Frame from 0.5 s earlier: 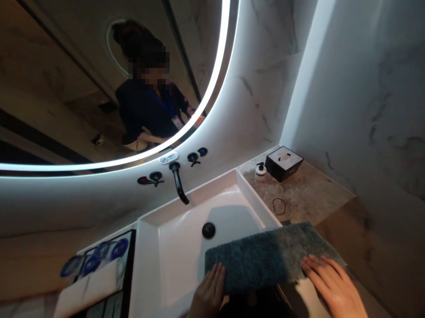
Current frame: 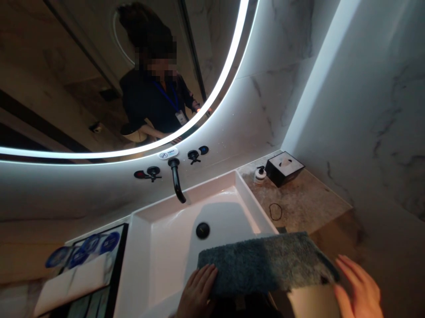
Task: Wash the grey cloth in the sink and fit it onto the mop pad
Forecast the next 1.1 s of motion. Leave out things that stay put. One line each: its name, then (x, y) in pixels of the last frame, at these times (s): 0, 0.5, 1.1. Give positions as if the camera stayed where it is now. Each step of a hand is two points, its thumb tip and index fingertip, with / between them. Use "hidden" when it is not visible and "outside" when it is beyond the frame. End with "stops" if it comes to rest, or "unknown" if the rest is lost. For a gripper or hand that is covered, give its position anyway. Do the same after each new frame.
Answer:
flat mop with grey pad: (266, 263) (270, 261) (284, 254)
black hair tie: (275, 211) (277, 212) (296, 220)
left hand: (210, 291)/(217, 270) (225, 273)/(229, 255) (303, 222)/(300, 205)
right hand: (331, 278)/(330, 260) (284, 224)/(279, 224) (309, 217)/(307, 220)

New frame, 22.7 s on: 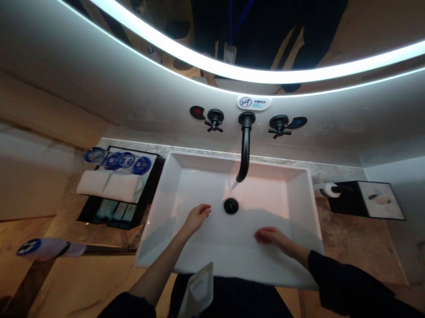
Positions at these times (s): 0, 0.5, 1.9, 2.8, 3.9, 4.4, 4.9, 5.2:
left hand: (210, 210)/(212, 208) (206, 214)/(208, 212) (271, 229)/(276, 215) (265, 245)/(277, 238) (224, 220)/(221, 204) (219, 213)/(218, 198) (208, 211)/(205, 197) (203, 208)/(203, 196)
right hand: (259, 236)/(256, 243) (248, 251)/(237, 248) (323, 240)/(310, 243) (320, 235)/(311, 238) (249, 204)/(254, 190) (242, 198)/(243, 184) (253, 230)/(248, 212) (233, 244)/(220, 229)

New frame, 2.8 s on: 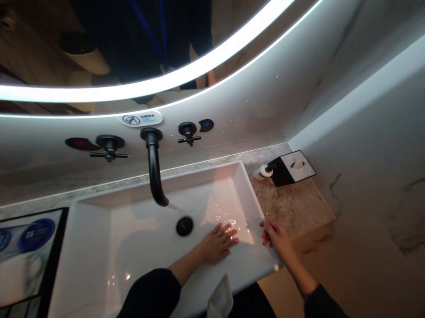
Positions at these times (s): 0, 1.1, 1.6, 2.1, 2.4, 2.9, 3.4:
left hand: (228, 253)/(237, 240) (181, 249)/(171, 234) (174, 244)/(165, 229) (160, 249)/(151, 234) (152, 248)/(147, 234) (149, 242)/(146, 231) (142, 242)/(140, 231)
right hand: (263, 222)/(260, 227) (204, 218)/(204, 201) (196, 214)/(192, 200) (214, 244)/(203, 228) (192, 274)/(174, 265) (210, 205)/(209, 192) (216, 217)/(215, 202)

